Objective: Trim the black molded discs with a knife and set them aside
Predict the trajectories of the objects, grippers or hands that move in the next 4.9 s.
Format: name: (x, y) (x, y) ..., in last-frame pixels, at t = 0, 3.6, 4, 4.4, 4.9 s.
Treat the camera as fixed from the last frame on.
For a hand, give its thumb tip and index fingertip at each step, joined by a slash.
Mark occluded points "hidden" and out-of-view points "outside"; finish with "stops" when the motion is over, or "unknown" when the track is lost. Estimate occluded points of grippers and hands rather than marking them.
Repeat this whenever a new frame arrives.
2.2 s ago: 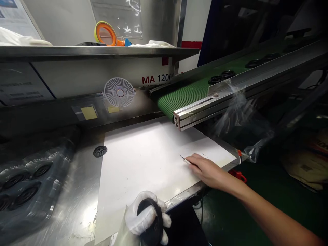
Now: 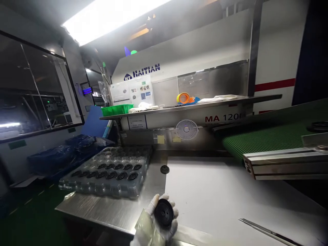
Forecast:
black molded disc: (318, 127) (318, 127) (318, 127) (264, 155) (195, 190)
utility knife: (272, 234) (272, 234) (272, 234) (265, 230) (256, 225)

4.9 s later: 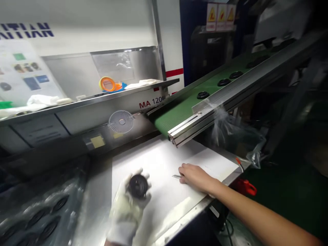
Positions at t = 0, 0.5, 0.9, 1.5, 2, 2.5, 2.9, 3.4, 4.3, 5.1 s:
black molded disc: (138, 186) (130, 221) (137, 223) (140, 223) (137, 223) (135, 226) (138, 225) (140, 223) (139, 222) (141, 228)
utility knife: (182, 177) (166, 208) (157, 217) (157, 232) (153, 229) (154, 229) (156, 226) (156, 229) (151, 240) (158, 231)
left hand: (134, 174)/(140, 169) (127, 208)/(125, 198) (133, 203)/(132, 200) (133, 210)/(134, 195) (131, 202)/(130, 200) (129, 204)/(129, 195) (131, 207)/(134, 195) (134, 206)/(137, 195) (134, 202)/(134, 196) (135, 208)/(139, 198)
right hand: (183, 180)/(183, 177) (158, 206)/(154, 210) (149, 216)/(154, 222) (150, 225)/(155, 236) (148, 229)/(152, 235) (149, 228)/(153, 236) (150, 228)/(154, 235) (151, 229)/(154, 238) (150, 235)/(153, 245) (154, 231)/(157, 241)

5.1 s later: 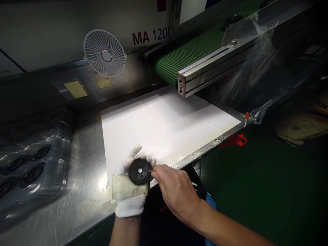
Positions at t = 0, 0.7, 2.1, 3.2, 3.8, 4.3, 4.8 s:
black molded disc: (140, 172) (133, 168) (154, 157) hidden hidden (99, 144) (99, 144)
black molded disc: (231, 23) (231, 23) (231, 23) (231, 23) (179, 83) (126, 145) (139, 171)
utility knife: (153, 171) (159, 163) (181, 151) hidden hidden (162, 157) (152, 165)
left hand: (134, 157)/(137, 148) (130, 152)/(129, 147) (158, 134)/(160, 131) (158, 65)/(157, 64) (249, 9)/(243, 16) (118, 132)/(127, 127) (132, 154)/(132, 151)
right hand: (155, 174)/(157, 180) (160, 164)/(162, 173) (186, 153)/(186, 163) unknown

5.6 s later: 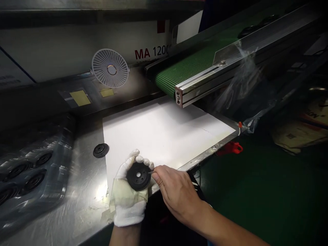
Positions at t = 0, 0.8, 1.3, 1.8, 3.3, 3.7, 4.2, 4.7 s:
black molded disc: (139, 176) (138, 171) (139, 173) (140, 172) (141, 173) (141, 172) (144, 173) (151, 177)
utility knife: (153, 172) (149, 178) (151, 178) (152, 178) (152, 179) (158, 180) (193, 173) (206, 172)
left hand: (133, 160)/(134, 153) (131, 157)/(130, 152) (133, 156)/(133, 153) (136, 156)/(135, 152) (137, 157)/(137, 152) (136, 160)/(136, 151) (139, 158)/(139, 148) (140, 164)/(148, 149)
right hand: (155, 174)/(158, 181) (150, 180)/(153, 186) (152, 180)/(154, 186) (153, 180)/(154, 186) (155, 180)/(155, 186) (160, 180)/(160, 189) (194, 180)/(188, 173) (205, 177)/(197, 156)

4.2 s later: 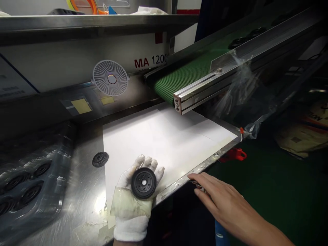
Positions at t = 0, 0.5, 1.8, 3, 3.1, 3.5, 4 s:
black molded disc: (143, 183) (151, 188) (140, 194) (142, 194) stops
utility knife: (196, 183) (209, 182) (182, 188) (182, 186) (182, 185) stops
left hand: (139, 168)/(139, 157) (140, 175)/(147, 158) (131, 172)/(137, 172) (137, 175)/(139, 175) (136, 175)/(138, 175) (138, 174)/(139, 174) (136, 173)/(140, 170)
right hand: (197, 191)/(190, 183) (208, 188)/(199, 165) (155, 188)/(157, 190) (157, 186)/(159, 189) (156, 185)/(158, 189) (157, 185)/(159, 188) (158, 183)/(160, 186)

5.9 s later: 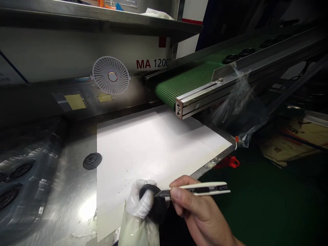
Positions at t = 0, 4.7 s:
red torch lighter with long nozzle: (229, 163) (241, 165)
right hand: (174, 188)/(173, 192) (239, 159)/(235, 159)

